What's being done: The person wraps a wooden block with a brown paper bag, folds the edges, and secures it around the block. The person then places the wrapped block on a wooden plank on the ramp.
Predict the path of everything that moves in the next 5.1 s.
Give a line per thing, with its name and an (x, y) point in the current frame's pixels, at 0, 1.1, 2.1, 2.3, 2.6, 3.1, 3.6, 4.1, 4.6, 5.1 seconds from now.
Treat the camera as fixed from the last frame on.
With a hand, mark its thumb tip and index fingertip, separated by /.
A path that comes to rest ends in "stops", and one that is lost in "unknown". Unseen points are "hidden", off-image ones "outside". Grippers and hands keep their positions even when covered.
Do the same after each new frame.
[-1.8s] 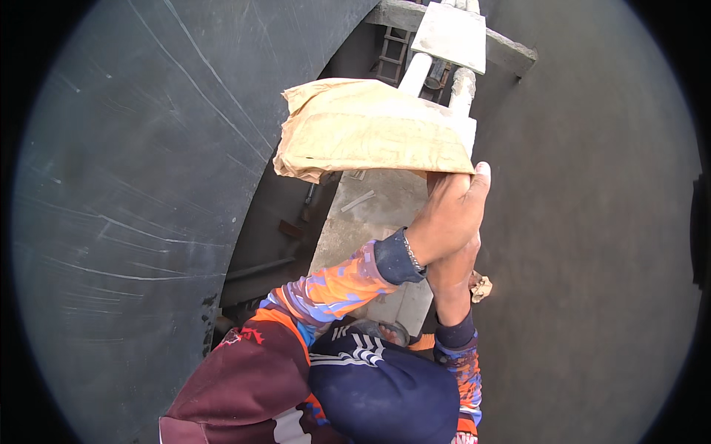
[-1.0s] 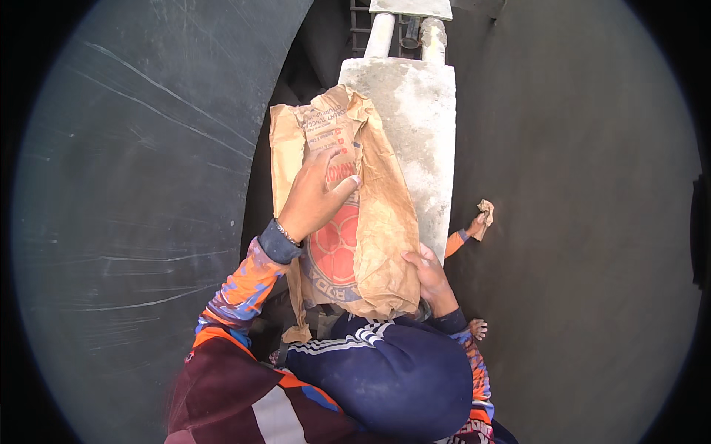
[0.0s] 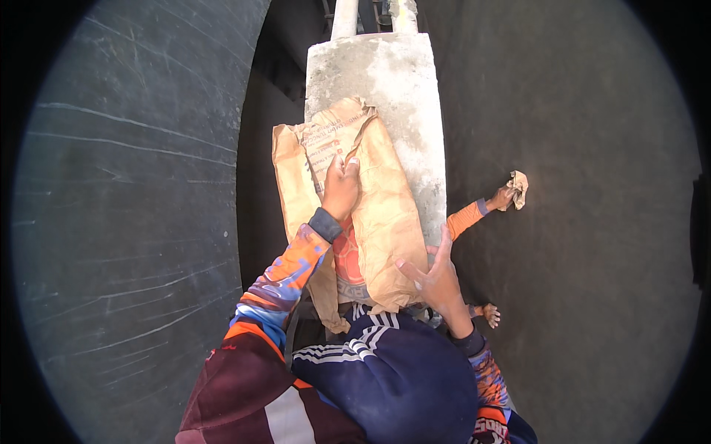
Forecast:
left hand: (353, 159)/(354, 157) (351, 189)/(356, 191) (350, 193)/(354, 197) (351, 192)/(353, 197) (350, 193)/(350, 196) (379, 182)/(357, 196) (363, 142)/(357, 161) (389, 138)/(376, 135) (393, 244)/(397, 229) (343, 131)/(338, 119)
right hand: (403, 262)/(442, 226) (400, 290)/(397, 309) (407, 275)/(423, 271) (391, 244)/(404, 252) (390, 239)/(403, 246) (393, 240)/(406, 245) (399, 258)/(409, 266) (400, 268)/(408, 279) (406, 259)/(413, 273) (399, 276)/(404, 290)

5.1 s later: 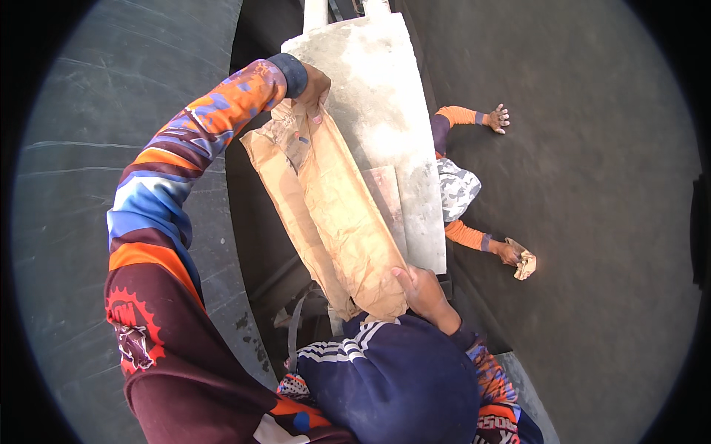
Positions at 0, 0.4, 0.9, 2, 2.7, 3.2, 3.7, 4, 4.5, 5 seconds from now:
brown paper cement bag: (330, 211) (329, 202) (348, 192) (347, 190) (349, 189) (346, 190) (285, 168) (226, 172) (207, 136) (229, 113)
left hand: (317, 124)/(311, 112) (312, 90)/(316, 77) (346, 121)/(325, 108) (371, 215)/(358, 207) (363, 206)/(357, 216) (338, 199)/(328, 191) (310, 191)/(312, 176) (218, 191)/(248, 165) (176, 203)/(201, 156) (176, 186)/(181, 136)
right hand: (395, 268)/(403, 280) (398, 266)/(401, 276) (394, 269)/(395, 278) (408, 243)/(416, 246) (406, 249)/(423, 251) (397, 245)/(403, 246) (327, 250)/(329, 243) (288, 267)/(292, 243) (368, 172)/(384, 161) (393, 193)/(403, 136)

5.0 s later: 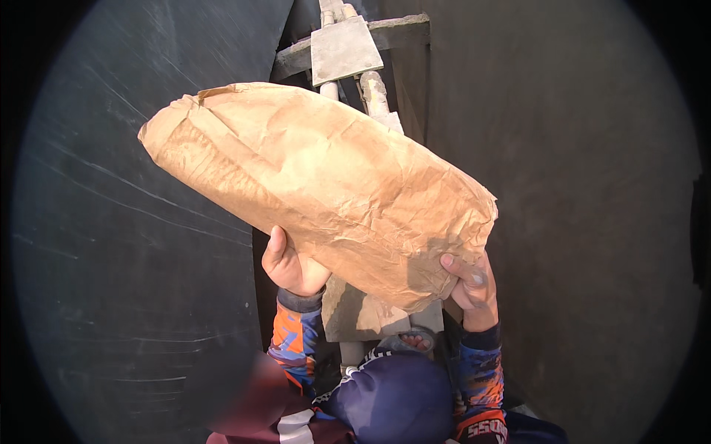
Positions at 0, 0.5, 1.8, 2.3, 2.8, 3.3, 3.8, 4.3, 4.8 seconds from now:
brown paper cement bag: (331, 189) (270, 155) (332, 167) (321, 174) (319, 178) (317, 164) (317, 156) (284, 151) (257, 185)
left hand: (263, 239)/(284, 196) (183, 181)/(202, 148) (300, 269)/(309, 187) (267, 240)/(291, 211) (255, 235)/(284, 203) (222, 225)/(248, 178) (224, 187)/(236, 182) (183, 191)/(186, 177) (132, 188)/(129, 192)
right hand: (445, 257)/(444, 221) (409, 187)/(404, 165) (347, 240)/(345, 232) (357, 272)/(368, 232) (409, 241)/(380, 205) (424, 201)/(397, 202) (434, 191)/(414, 185) (479, 179)/(436, 154) (539, 272)/(503, 243)

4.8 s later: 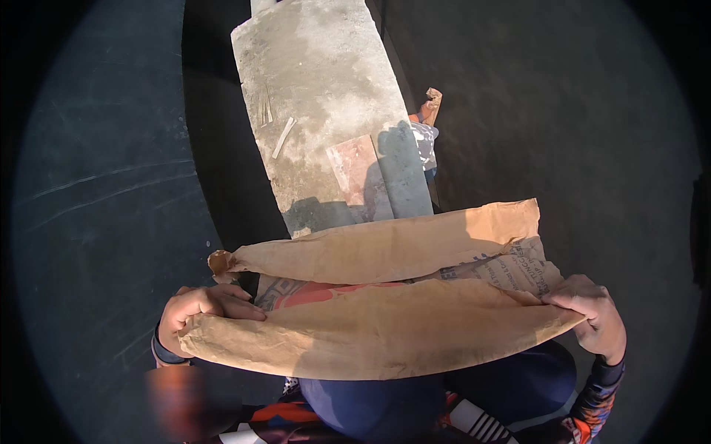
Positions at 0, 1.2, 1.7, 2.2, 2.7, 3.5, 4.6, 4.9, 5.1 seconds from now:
brown paper cement bag: (389, 291) (406, 234) outside (335, 147) (324, 142) (317, 133) (321, 119) stops
left hand: (231, 336)/(212, 325) (234, 199)/(255, 191) (107, 231)/(77, 226) (349, 257)/(356, 251) (339, 253)/(348, 213) (364, 134)/(361, 123) (315, 132)/(329, 129) stops
right hand: (564, 316)/(552, 299) (545, 240)/(537, 223) (606, 147)/(529, 133) (422, 160)/(403, 157) (378, 141)/(382, 138) (377, 137)/(374, 118) (372, 46)/(388, 51) (359, 37)/(361, 42) (362, 32)/(364, 39)

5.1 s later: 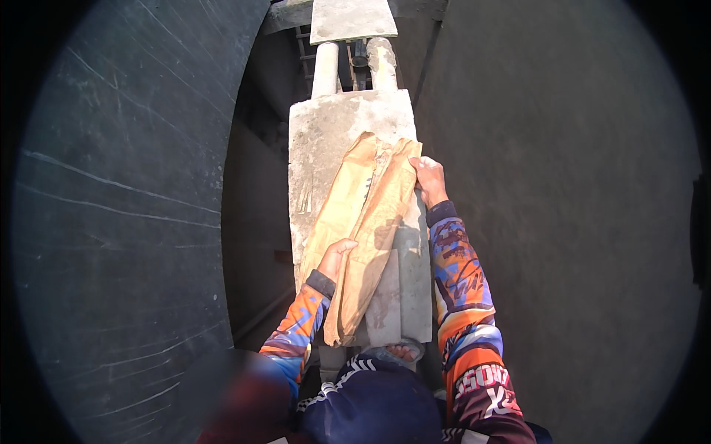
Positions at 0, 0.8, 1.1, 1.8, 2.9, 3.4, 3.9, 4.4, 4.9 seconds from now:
brown paper cement bag: (360, 228) (357, 234) (361, 235) (354, 222) (370, 210) (372, 233) (379, 235) (382, 238) (396, 234)
left hand: (353, 243)/(366, 243) (357, 261)/(359, 255) (348, 278)/(350, 276) (384, 273)/(360, 236) (320, 286)/(272, 267) (338, 249)/(345, 245) (292, 248)/(296, 245) (266, 254)/(270, 255) (376, 277)/(381, 235)
right hand: (409, 158)/(409, 164) (391, 179)/(398, 179) (397, 175)/(406, 179) (384, 185)/(390, 198) (423, 225)/(410, 232) (453, 245)/(452, 232) (461, 248)/(461, 238) (474, 247)/(471, 239) (482, 242)/(479, 230)

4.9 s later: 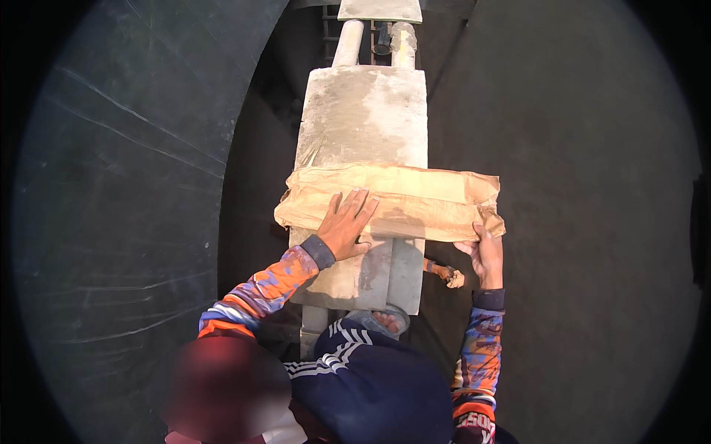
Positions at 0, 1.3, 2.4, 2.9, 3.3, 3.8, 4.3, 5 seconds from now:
brown paper cement bag: (391, 202) (384, 196) (376, 196) (375, 197) (375, 198) (373, 197) (372, 198) (378, 199)
left hand: (366, 243)/(376, 199) (346, 193)/(340, 194) (342, 219)/(348, 185) (324, 203)/(310, 180) (338, 193)/(332, 167) (346, 197)/(348, 173) (349, 196)/(346, 171) (370, 196)/(380, 178)
right hand: (476, 223)/(475, 212) (423, 195)/(429, 180) (390, 211)/(390, 189) (390, 211)/(390, 190) (390, 210)/(390, 189) (391, 207)/(393, 183) (402, 198)/(405, 177) (452, 213)/(447, 221)

